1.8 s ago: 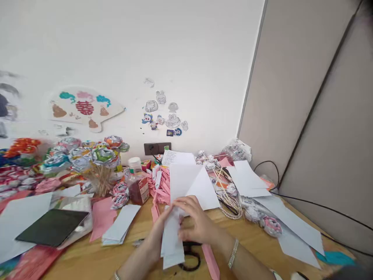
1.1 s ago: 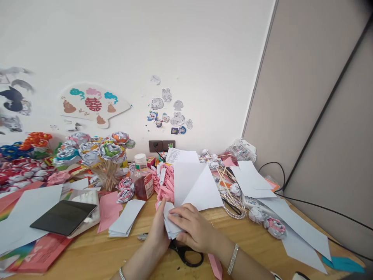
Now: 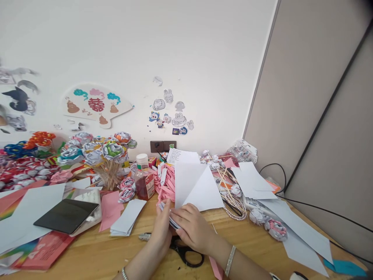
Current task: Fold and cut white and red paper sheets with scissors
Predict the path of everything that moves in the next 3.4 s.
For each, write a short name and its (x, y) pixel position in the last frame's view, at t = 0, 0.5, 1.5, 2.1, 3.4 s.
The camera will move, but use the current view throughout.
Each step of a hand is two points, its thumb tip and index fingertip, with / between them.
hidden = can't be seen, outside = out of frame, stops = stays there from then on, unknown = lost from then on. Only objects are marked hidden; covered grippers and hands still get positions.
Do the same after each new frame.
small stack of white paper strips: (171, 219) (170, 207) (135, 211) (134, 211) (128, 215)
large white paper sheet: (196, 185) (196, 185) (196, 185) (197, 187) (200, 195)
folded pink paper strip: hidden hidden (170, 217) (170, 217) (169, 234)
left hand: (173, 198)/(169, 201) (172, 197)/(168, 192) (142, 207)/(133, 193) (144, 203)/(134, 199) (179, 200)/(181, 200)
right hand: (173, 236)/(167, 216) (178, 226)/(171, 209) (183, 222)/(177, 221) (198, 201)/(195, 194) (210, 190)/(208, 184)

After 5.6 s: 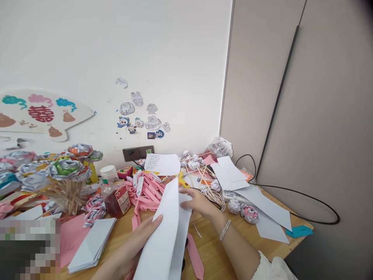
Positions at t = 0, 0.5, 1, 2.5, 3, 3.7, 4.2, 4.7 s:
large white paper sheet: (166, 236) (160, 244) (161, 248) (156, 254) (159, 257) (160, 261) (161, 264) (164, 261)
right hand: (183, 207)/(176, 193) (186, 213)/(181, 211) (193, 211)/(185, 205) (175, 218)/(176, 219) (164, 221)/(169, 223) (166, 218)/(170, 223) (164, 219)/(166, 217) (174, 212)/(172, 210)

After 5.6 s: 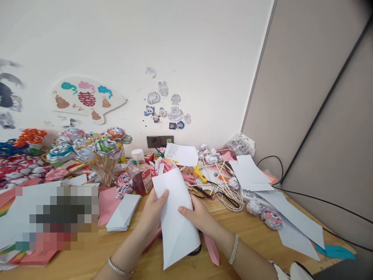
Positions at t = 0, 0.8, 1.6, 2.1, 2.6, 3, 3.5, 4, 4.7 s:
large white paper sheet: (176, 217) (180, 204) (194, 185) (186, 177) (190, 174) (189, 176) (186, 177) (191, 183) (191, 183)
left hand: (171, 190)/(168, 185) (179, 194)/(178, 192) (191, 207)/(185, 214) (182, 198)/(177, 207) (181, 195)/(177, 205) (191, 203)/(188, 216) (190, 204)/(190, 215) (192, 210)/(188, 223) (190, 205)/(188, 217)
right hand: (179, 208)/(179, 194) (185, 199)/(187, 190) (198, 185)/(199, 177) (192, 199)/(190, 194) (188, 195)/(188, 193) (186, 194)/(183, 196) (186, 195)/(185, 198) (207, 177)/(209, 186) (223, 171)/(220, 170)

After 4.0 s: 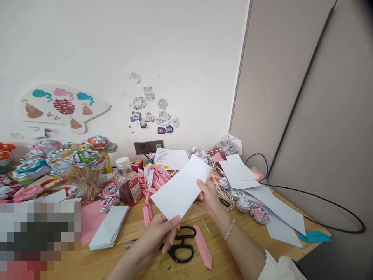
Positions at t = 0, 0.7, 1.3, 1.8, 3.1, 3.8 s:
large white paper sheet: (181, 188) (181, 189) (182, 188) (198, 175) (165, 179) (159, 199)
left hand: (182, 216)/(179, 230) (180, 212)/(179, 223) (178, 209)/(174, 229) (176, 209)/(174, 207) (154, 192)/(158, 195) unknown
right hand: (197, 181)/(199, 189) (212, 173)/(209, 172) (201, 179)/(199, 184) (218, 172)/(214, 173) (193, 190)/(190, 184) (175, 219)/(173, 216)

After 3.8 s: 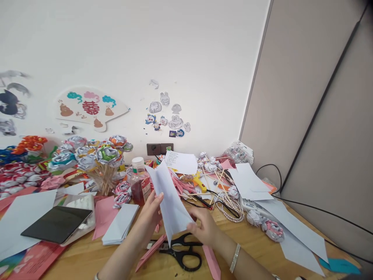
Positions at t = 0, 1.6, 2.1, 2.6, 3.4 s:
large white paper sheet: (170, 201) (175, 203) (176, 205) (172, 187) (157, 168)
black-handled scissors: (174, 250) (174, 250) (174, 250) (174, 250) (173, 235)
right hand: (185, 223)/(182, 220) (192, 204)/(192, 216) (204, 190)/(197, 196) (200, 202)/(200, 212) (191, 245)/(191, 235)

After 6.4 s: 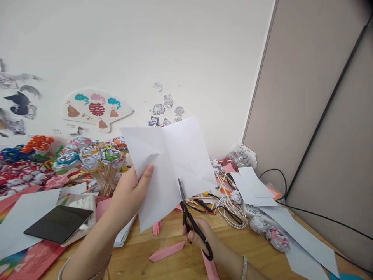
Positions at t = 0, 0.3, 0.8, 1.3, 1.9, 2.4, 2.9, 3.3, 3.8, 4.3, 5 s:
large white paper sheet: (170, 168) (168, 167) (166, 166) (174, 163) (181, 161) (179, 163) (177, 162) (177, 162) (175, 163) (175, 167) (179, 170)
black-handled scissors: (188, 215) (187, 214) (187, 214) (191, 211) (196, 211) (192, 211) (192, 210) stops
left hand: (154, 164)/(155, 169) (153, 164)/(154, 168) (151, 163)/(152, 163) (154, 165)/(156, 164) (157, 166)/(154, 160) (159, 169)/(158, 173) (161, 169)/(156, 167) (159, 168)/(154, 168) (159, 168)/(153, 163) (161, 170)/(157, 165) (163, 173)/(160, 169)
right hand: (189, 236)/(185, 236) (186, 237)/(188, 236) (185, 236)/(192, 237) (185, 231)/(194, 232) (187, 225)/(195, 228) (193, 233)/(192, 235) (190, 232)/(194, 234) (189, 233)/(195, 236) (187, 234)/(195, 236) (191, 227)/(195, 234) (190, 225)/(194, 232)

